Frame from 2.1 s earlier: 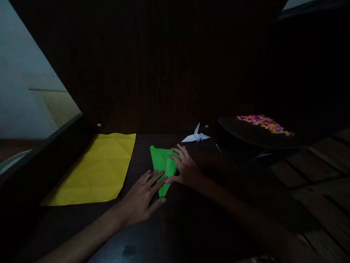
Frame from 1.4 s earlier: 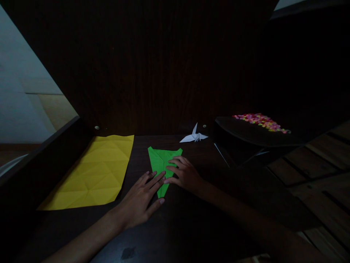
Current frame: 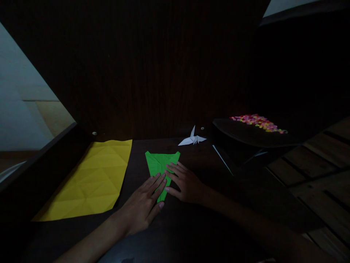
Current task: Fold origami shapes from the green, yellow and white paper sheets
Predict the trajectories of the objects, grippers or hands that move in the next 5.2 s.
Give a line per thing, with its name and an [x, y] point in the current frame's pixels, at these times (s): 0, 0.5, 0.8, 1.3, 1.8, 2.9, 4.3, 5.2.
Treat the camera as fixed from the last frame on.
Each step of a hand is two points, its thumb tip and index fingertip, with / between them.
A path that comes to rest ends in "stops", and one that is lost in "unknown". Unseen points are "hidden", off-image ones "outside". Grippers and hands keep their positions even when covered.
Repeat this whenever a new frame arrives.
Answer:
green folded paper: [161, 170] [161, 170] [161, 171] [169, 186] [169, 192] [169, 192] [181, 191] [164, 177]
right hand: [166, 190]/[164, 173] [172, 178]/[170, 160] [173, 172]/[174, 155] [169, 180]/[162, 169] [170, 191]/[163, 180] [170, 192]/[161, 185] [167, 204]/[166, 198] [169, 186]/[165, 178]

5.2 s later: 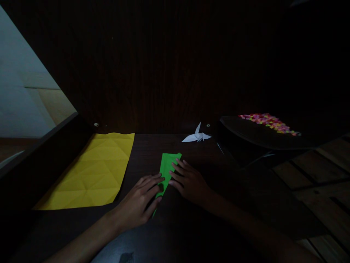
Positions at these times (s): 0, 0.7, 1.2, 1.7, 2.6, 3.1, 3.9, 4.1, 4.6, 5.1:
green folded paper: [166, 174] [165, 171] [165, 171] [166, 172] [171, 182] [171, 181] [171, 172] stops
left hand: [159, 198]/[168, 192] [160, 201]/[171, 183] [162, 205]/[172, 186] [161, 207]/[174, 188] [164, 219]/[179, 198] [163, 217]/[180, 198] [148, 189]/[162, 185] [150, 191]/[161, 185] stops
right hand: [171, 182]/[167, 174] [167, 191]/[164, 177] [172, 176]/[170, 164] [176, 168]/[175, 155] [166, 182]/[163, 164] [176, 168]/[173, 156] [178, 170]/[173, 164] [177, 172]/[173, 166] [172, 182]/[168, 180] [173, 180]/[168, 179]

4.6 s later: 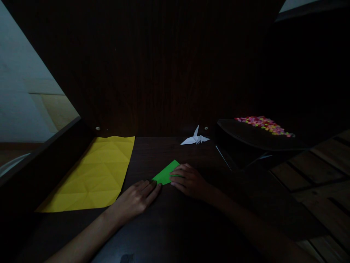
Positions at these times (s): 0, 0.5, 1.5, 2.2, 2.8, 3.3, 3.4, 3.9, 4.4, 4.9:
green folded paper: [168, 174] [168, 173] [168, 165] [177, 187] [174, 194] [170, 189] [169, 190] [168, 191] stops
left hand: [152, 194]/[164, 187] [152, 195]/[163, 188] [152, 181]/[155, 181] [171, 203]/[168, 206] [171, 203]/[164, 215] [168, 199]/[163, 210] [169, 198]/[163, 211] [167, 196]/[159, 214] [164, 194]/[161, 205] [165, 199]/[162, 209]
right hand: [172, 183]/[168, 182] [172, 182]/[168, 180] [178, 176]/[178, 174] [172, 181]/[168, 180] [174, 173]/[176, 177] [176, 169]/[182, 189] [175, 170]/[181, 191] [180, 168]/[184, 188] [174, 172]/[179, 192] [176, 171]/[179, 185]

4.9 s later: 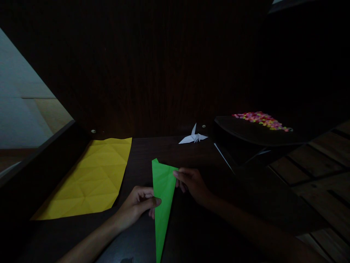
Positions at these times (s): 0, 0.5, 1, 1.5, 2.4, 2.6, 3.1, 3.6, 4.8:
green folded paper: [163, 193] [162, 191] [160, 186] [162, 187] [163, 195] [162, 192] [147, 173] [148, 174] [140, 166]
left hand: [163, 201]/[160, 211] [162, 198]/[161, 207] [160, 191]/[160, 202] [163, 195]/[160, 213] [164, 202]/[158, 222] [163, 197]/[158, 220] [155, 182]/[155, 202] [153, 182]/[154, 202] [142, 171]/[146, 190]
right hand: [174, 172]/[177, 185] [171, 175]/[175, 185] [165, 187]/[173, 196] [168, 180]/[174, 189] [168, 182]/[170, 186] [167, 181]/[169, 185] [163, 193]/[169, 195] [166, 193]/[172, 193] [172, 178]/[174, 186]

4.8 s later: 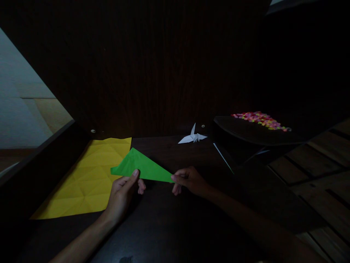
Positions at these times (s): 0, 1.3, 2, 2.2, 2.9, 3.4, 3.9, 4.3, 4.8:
green folded paper: [139, 166] [124, 167] [124, 165] [123, 166] [129, 163] [119, 174] [121, 174] [123, 176] [150, 164]
left hand: [141, 171]/[145, 189] [148, 176]/[148, 194] [147, 175]/[146, 192] [147, 176]/[146, 193] [151, 177]/[154, 182] [150, 178]/[152, 175] [152, 181]/[153, 185] [155, 185]/[153, 195] [160, 185]/[161, 197]
right hand: [170, 177]/[173, 185] [168, 177]/[170, 188] [166, 183]/[169, 187] [166, 183]/[169, 190] [173, 185]/[165, 184] [166, 190]/[164, 182] [165, 189]/[167, 194] [165, 190]/[165, 194] [164, 203]/[162, 202]

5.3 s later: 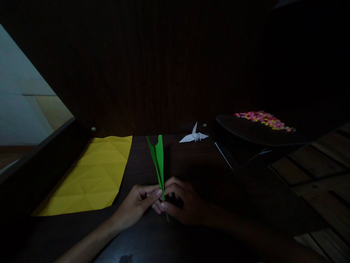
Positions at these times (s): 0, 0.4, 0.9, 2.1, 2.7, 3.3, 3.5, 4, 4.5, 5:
green folded paper: [159, 165] [162, 170] [160, 172] [176, 161] [177, 162] [176, 162] [177, 164] [175, 165] [175, 170] [172, 182]
left hand: [166, 192]/[171, 200] [167, 194]/[164, 205] [166, 199]/[164, 202] [162, 192]/[164, 191] [162, 192]/[165, 188] [159, 189]/[163, 182] [160, 189]/[163, 184] [153, 182]/[158, 178] [154, 184]/[156, 184] [158, 187]/[161, 188]
right hand: [163, 205]/[163, 200] [167, 201]/[165, 203] [168, 198]/[165, 201] [171, 175]/[172, 185] [184, 157]/[188, 171] [193, 151]/[192, 160] [189, 156]/[188, 161] [185, 159]/[185, 162] [183, 163]/[182, 161] [177, 175]/[170, 172]

